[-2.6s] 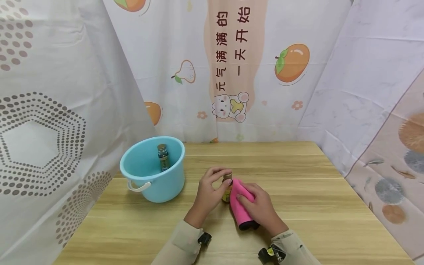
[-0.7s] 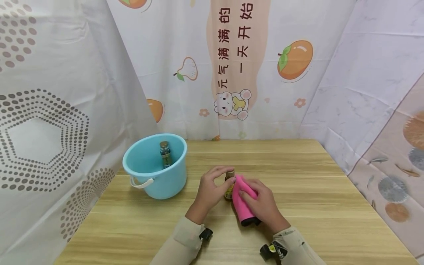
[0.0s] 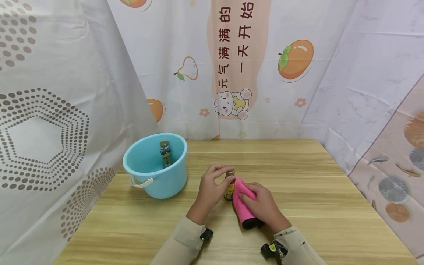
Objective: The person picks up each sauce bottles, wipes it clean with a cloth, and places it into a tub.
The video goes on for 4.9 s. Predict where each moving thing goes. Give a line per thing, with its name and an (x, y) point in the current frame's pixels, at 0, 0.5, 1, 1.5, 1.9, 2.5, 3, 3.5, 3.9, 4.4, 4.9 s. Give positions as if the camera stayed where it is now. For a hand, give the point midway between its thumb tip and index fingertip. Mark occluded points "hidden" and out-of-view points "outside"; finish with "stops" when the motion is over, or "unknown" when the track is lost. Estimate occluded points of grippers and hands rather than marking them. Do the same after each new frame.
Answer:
small sauce bottle with yellow label: (229, 186) (228, 187) (229, 187) (228, 187) (228, 186) (229, 186) (228, 186) (227, 185) (224, 173) (211, 153) (189, 133)
left hand: (233, 174) (232, 174) (232, 173) (232, 173) (233, 174) (232, 174) (233, 174) (232, 173) (228, 160) (214, 134) (189, 112)

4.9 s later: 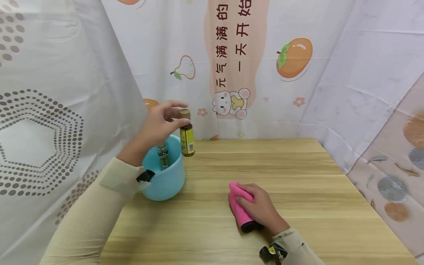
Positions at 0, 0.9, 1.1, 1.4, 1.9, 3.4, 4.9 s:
small sauce bottle with yellow label: (187, 134) (170, 138) (171, 144) (171, 149) (171, 155) (171, 157) (175, 156)
pink cloth with black edge: (241, 208) (240, 208) (240, 208) (240, 208) (240, 209) (240, 208) (286, 189)
left hand: (186, 113) (169, 121) (170, 129) (170, 136) (169, 146) (169, 150) (180, 147)
right hand: (235, 193) (234, 193) (235, 193) (235, 193) (234, 193) (234, 194) (283, 176)

